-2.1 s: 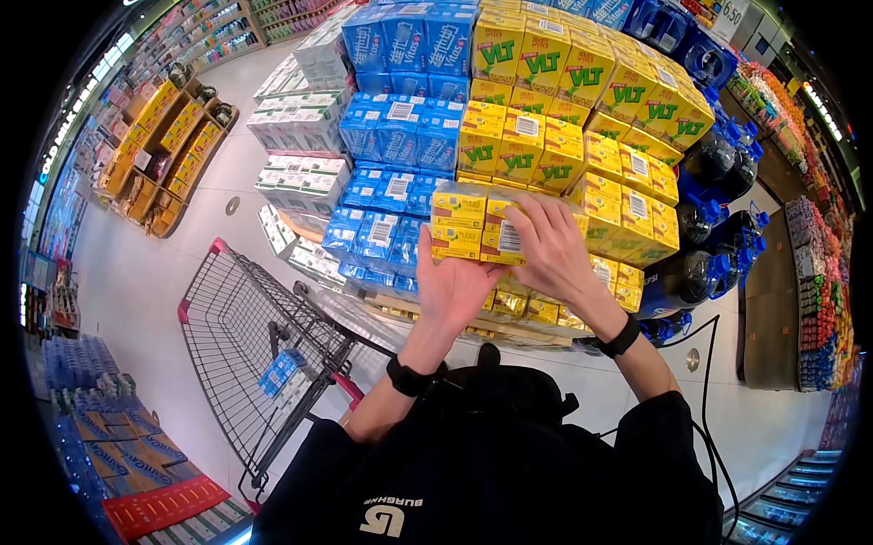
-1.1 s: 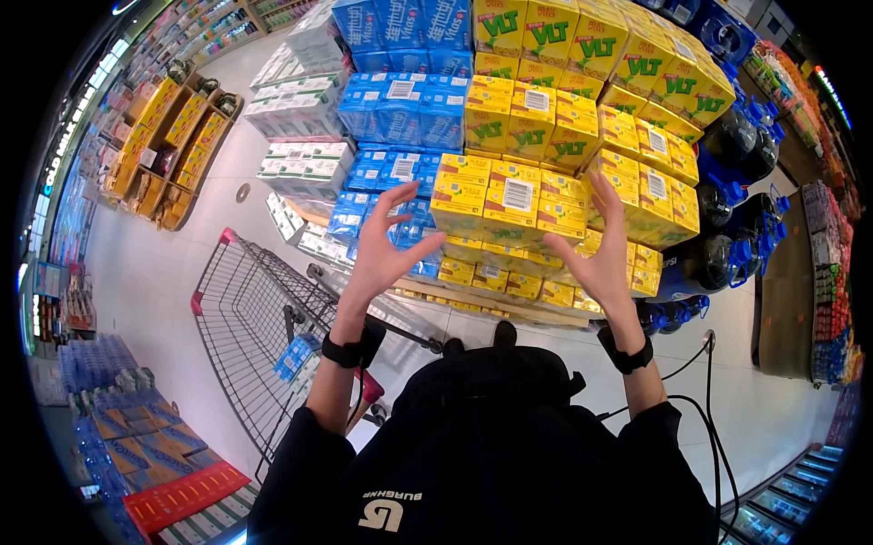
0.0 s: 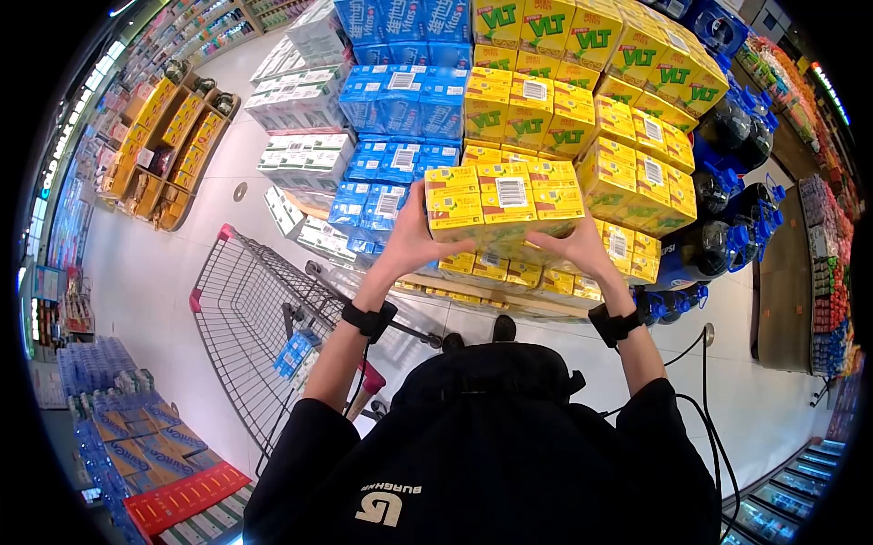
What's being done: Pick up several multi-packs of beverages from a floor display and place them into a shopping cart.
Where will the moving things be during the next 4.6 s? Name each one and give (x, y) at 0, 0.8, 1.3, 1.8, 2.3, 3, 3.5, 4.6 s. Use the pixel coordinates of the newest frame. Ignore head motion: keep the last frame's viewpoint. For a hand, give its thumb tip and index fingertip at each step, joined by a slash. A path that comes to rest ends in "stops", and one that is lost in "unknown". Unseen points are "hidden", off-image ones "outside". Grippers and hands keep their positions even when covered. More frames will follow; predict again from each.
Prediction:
yellow VLT lemon tea multi-pack: (503, 206) (502, 209) (484, 255) (498, 287) (503, 320) (431, 295) (435, 312) (432, 316)
left hand: (472, 243)/(445, 184) (458, 250)/(440, 191) (458, 322)/(390, 209) (505, 376)/(417, 215) (499, 403)/(445, 280) (433, 365)/(375, 272) (376, 316)/(366, 286) (372, 300)/(411, 287)
right hand: (529, 239)/(551, 181) (527, 252)/(547, 186) (551, 208)/(523, 208) (534, 235)/(481, 237) (518, 284)/(466, 277) (503, 263)/(466, 263) (496, 281)/(489, 269) (461, 332)/(476, 276)

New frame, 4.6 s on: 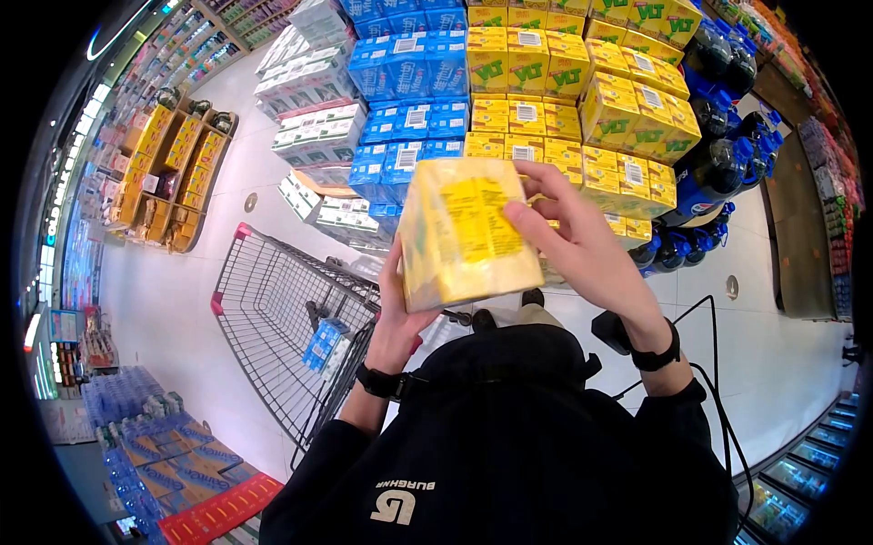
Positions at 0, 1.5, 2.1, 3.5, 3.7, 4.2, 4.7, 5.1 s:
yellow VLT lemon tea multi-pack: (468, 232) (480, 223) (442, 211) (457, 217) (471, 250) (461, 225) (483, 227) (488, 245)
left hand: (402, 238)/(441, 224) (410, 220)/(423, 206) (346, 203)/(397, 173) (331, 218)/(403, 181) (375, 229)/(448, 227) (398, 265)/(441, 218) (468, 272)/(416, 201) (484, 271)/(439, 211)
right hand: (504, 214)/(508, 173) (536, 219)/(539, 193) (484, 285)/(541, 187) (557, 234)/(521, 203) (562, 199)/(515, 162) (515, 195)/(505, 175) (540, 191)/(498, 190) (540, 206)/(496, 206)

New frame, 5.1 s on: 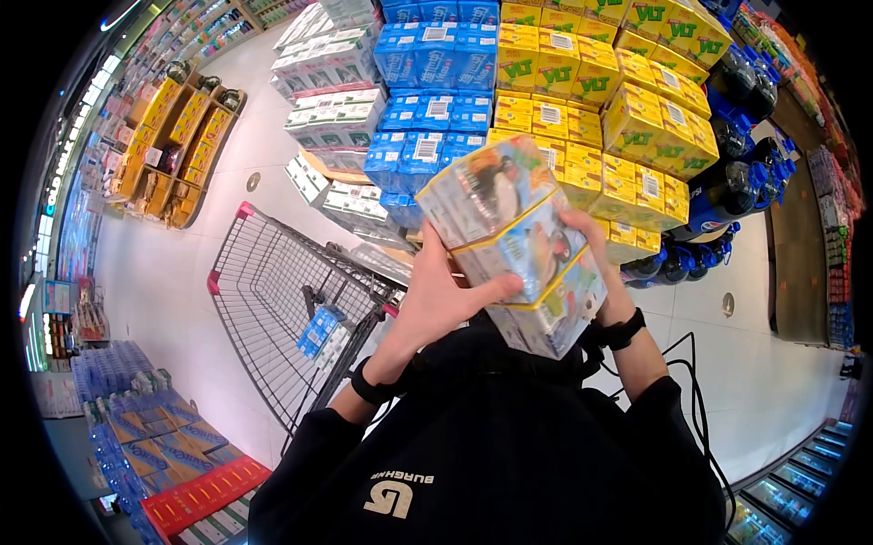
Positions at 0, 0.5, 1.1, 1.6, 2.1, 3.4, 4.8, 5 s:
yellow VLT lemon tea multi-pack: (511, 245) (469, 253) (510, 331) (590, 453) (588, 442) (225, 345) (281, 313) (286, 317)
left hand: (510, 272)/(464, 207) (403, 208)/(466, 199) (470, 258)/(525, 257) (581, 415)/(586, 375) (554, 458)/(544, 424) (258, 460)/(252, 449) (253, 413)/(266, 413) (258, 409)/(267, 409)
right hand: (566, 212)/(520, 206) (535, 243)/(516, 193) (578, 307)/(567, 294) (632, 448)/(648, 440) (597, 470)/(586, 423) (210, 342)/(222, 328) (287, 316)/(279, 301) (295, 320)/(283, 306)

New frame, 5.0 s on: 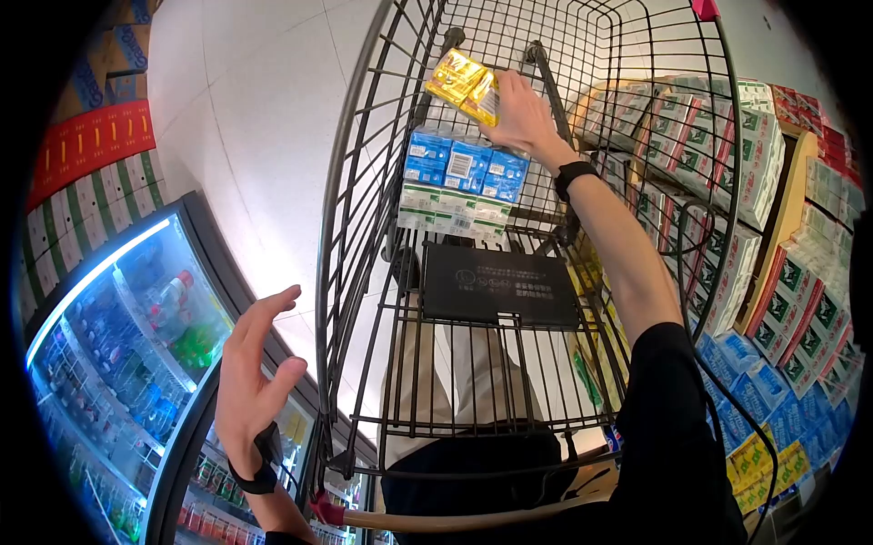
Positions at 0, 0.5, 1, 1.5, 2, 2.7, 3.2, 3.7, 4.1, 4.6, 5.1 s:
yellow VLT lemon tea multi-pack: (476, 93) (468, 114) (470, 117) (459, 117) (449, 117) (446, 115) (449, 111) (445, 114) (450, 113) stops
left hand: (311, 363)/(293, 293) (337, 346)/(323, 291) (603, 306)/(623, 189) (459, 97)/(415, 96) (453, 79)/(408, 89) (457, 130)/(494, 85) (451, 126)/(480, 90) (419, 131)/(434, 84) (428, 137)/(461, 84) (434, 126)/(461, 85) (434, 121)/(466, 87)
right hand: (485, 120)/(498, 77) (489, 132)/(492, 95) (535, 80)/(539, 90) (545, 97)/(523, 106) (518, 102)/(507, 111) (531, 145)/(538, 134) (526, 156)/(539, 134) (518, 127)/(529, 103) (508, 149)/(510, 94) (501, 135)/(495, 93) (504, 144)/(504, 99)

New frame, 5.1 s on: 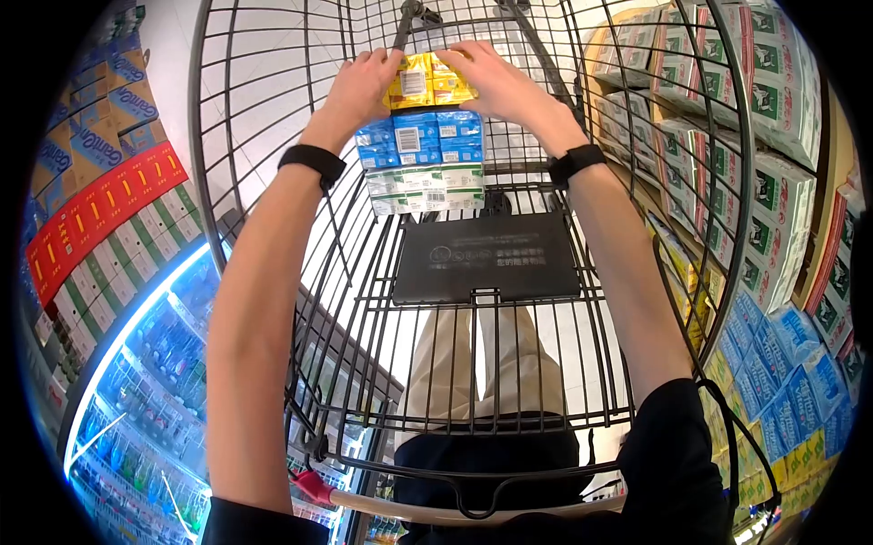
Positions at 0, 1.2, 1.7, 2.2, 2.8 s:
wire shopping cart with pink corners: (469, 204) (469, 204) (469, 204) (454, 210) (488, 285)
left hand: (383, 101)/(400, 57) (494, 523)/(509, 483) (465, 511)/(479, 526) (461, 504)/(435, 466) (481, 518)/(444, 494)
right hand: (462, 102)/(440, 54) outside (546, 520)/(595, 490) (523, 526)/(548, 489) (512, 518)/(537, 508)

